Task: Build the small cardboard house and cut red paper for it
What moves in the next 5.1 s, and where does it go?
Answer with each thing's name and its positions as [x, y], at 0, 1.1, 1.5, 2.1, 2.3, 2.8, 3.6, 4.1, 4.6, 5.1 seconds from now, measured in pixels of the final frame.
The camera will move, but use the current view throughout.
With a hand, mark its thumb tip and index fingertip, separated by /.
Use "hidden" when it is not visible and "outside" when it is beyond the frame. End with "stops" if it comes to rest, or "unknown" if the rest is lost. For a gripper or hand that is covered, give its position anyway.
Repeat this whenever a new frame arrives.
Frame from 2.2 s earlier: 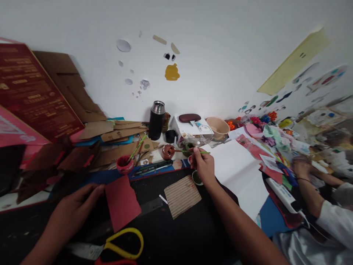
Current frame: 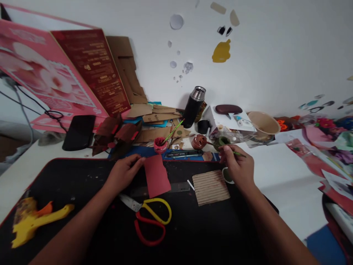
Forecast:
thin dark green paintbrush: [222, 149] [220, 150] [218, 149] [219, 150] [218, 150] [217, 147] [221, 148] [216, 151] [212, 150] [212, 150]
left hand: [145, 158]/[141, 168] [145, 158]/[141, 168] [146, 159]/[141, 168] [146, 159]/[140, 168] [147, 159]/[140, 168] [147, 159]/[141, 168] [144, 158]/[140, 167] [145, 160]/[141, 168] [144, 164]/[140, 172] [144, 166]/[142, 174]
right hand: [225, 147]/[219, 151] [223, 150]/[218, 153] [224, 149]/[218, 153] [223, 150]/[217, 154] [224, 150]/[218, 154] [222, 146]/[217, 153] [229, 145]/[223, 144] [224, 158]/[217, 158] [174, 179]/[174, 183] [168, 176]/[165, 179]

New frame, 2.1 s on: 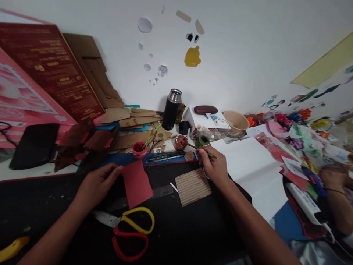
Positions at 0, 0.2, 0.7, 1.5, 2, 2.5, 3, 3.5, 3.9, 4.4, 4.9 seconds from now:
red paper sheet: [137, 183] [136, 184] [137, 184] [136, 184] [136, 184] [137, 184] [134, 183] [133, 184] [125, 169] [117, 162] [119, 163]
left hand: [123, 168]/[117, 178] [123, 168]/[117, 178] [123, 168]/[118, 178] [121, 167]/[117, 177] [121, 169]/[118, 178] [121, 173]/[119, 182] [121, 175]/[121, 185] [125, 177]/[116, 192] [112, 169]/[107, 181] [104, 162]/[102, 172] [105, 163]/[103, 171]
right hand: [200, 149]/[196, 154] [201, 149]/[197, 153] [199, 146]/[196, 152] [205, 144]/[202, 143] [200, 157]/[195, 158] [155, 184]/[156, 188] [149, 182]/[146, 186] [149, 184]/[145, 184] [153, 186]/[148, 187] [139, 209]/[137, 208] [147, 195]/[144, 198]

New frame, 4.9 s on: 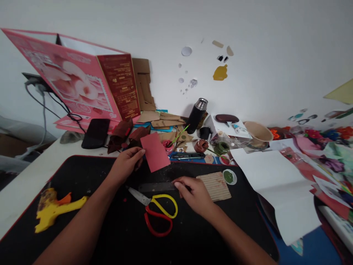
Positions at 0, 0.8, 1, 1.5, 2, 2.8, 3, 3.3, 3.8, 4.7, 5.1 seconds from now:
red paper sheet: [155, 152] [163, 161] [160, 158] [153, 149] [147, 144] [151, 155] [148, 155] [152, 157] [139, 140] [141, 143] [146, 148]
scissors with red and yellow handles: [149, 202] [149, 202] [149, 202] [149, 203] [156, 201] [166, 177] [165, 168] [164, 173] [167, 170] [170, 175] [169, 175]
left hand: [146, 150]/[143, 157] [155, 156]/[151, 165] [152, 153]/[147, 162] [143, 148]/[141, 155] [138, 145]/[134, 151] [143, 150]/[144, 152] [142, 150]/[144, 152] [144, 152]/[146, 154] [131, 141]/[131, 143] [131, 142]/[132, 145] [137, 145]/[136, 150]
right hand: [176, 182]/[171, 185] [176, 170]/[175, 175] [175, 171]/[174, 176] [158, 230]/[153, 207] [170, 222]/[165, 212] [166, 182]/[167, 180] [170, 178]/[166, 172] [168, 176]/[159, 172] [177, 177]/[160, 173] [168, 182]/[162, 179] [165, 179]/[161, 177]

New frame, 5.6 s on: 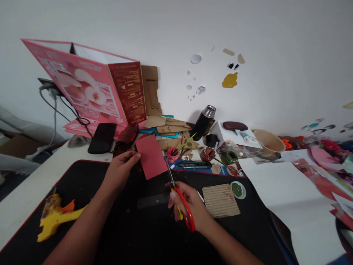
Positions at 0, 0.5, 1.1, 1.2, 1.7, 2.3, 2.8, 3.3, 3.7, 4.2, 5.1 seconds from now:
right hand: [170, 191]/[165, 189] [169, 191]/[165, 189] [168, 191]/[164, 190] [169, 191]/[164, 190] [169, 191]/[165, 190] [167, 193]/[165, 192] [170, 195]/[167, 190] [170, 209]/[166, 190] [171, 198]/[167, 190] [170, 196]/[168, 192] [169, 191]/[173, 198]

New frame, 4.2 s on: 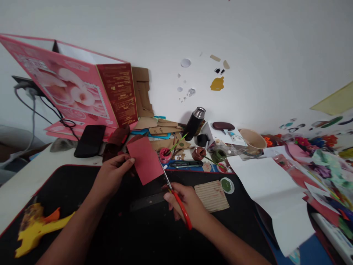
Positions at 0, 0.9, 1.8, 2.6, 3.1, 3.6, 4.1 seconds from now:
right hand: [163, 195]/[161, 192] [162, 191]/[166, 198] [162, 202]/[162, 190] [162, 206]/[161, 188] [162, 192]/[164, 195] [164, 187]/[166, 194] [163, 185]/[169, 193]

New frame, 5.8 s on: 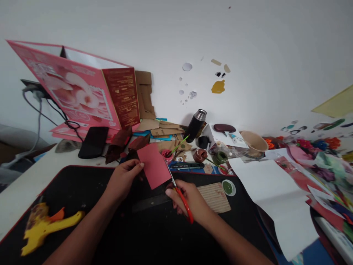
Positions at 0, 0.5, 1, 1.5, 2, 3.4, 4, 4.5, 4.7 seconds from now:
right hand: [164, 192]/[167, 193] [162, 213]/[164, 195] [163, 194]/[167, 195] [164, 191]/[165, 197] [164, 189]/[168, 198] [163, 190]/[170, 198] [163, 212]/[162, 190] [162, 215]/[162, 191] [161, 216]/[160, 187]

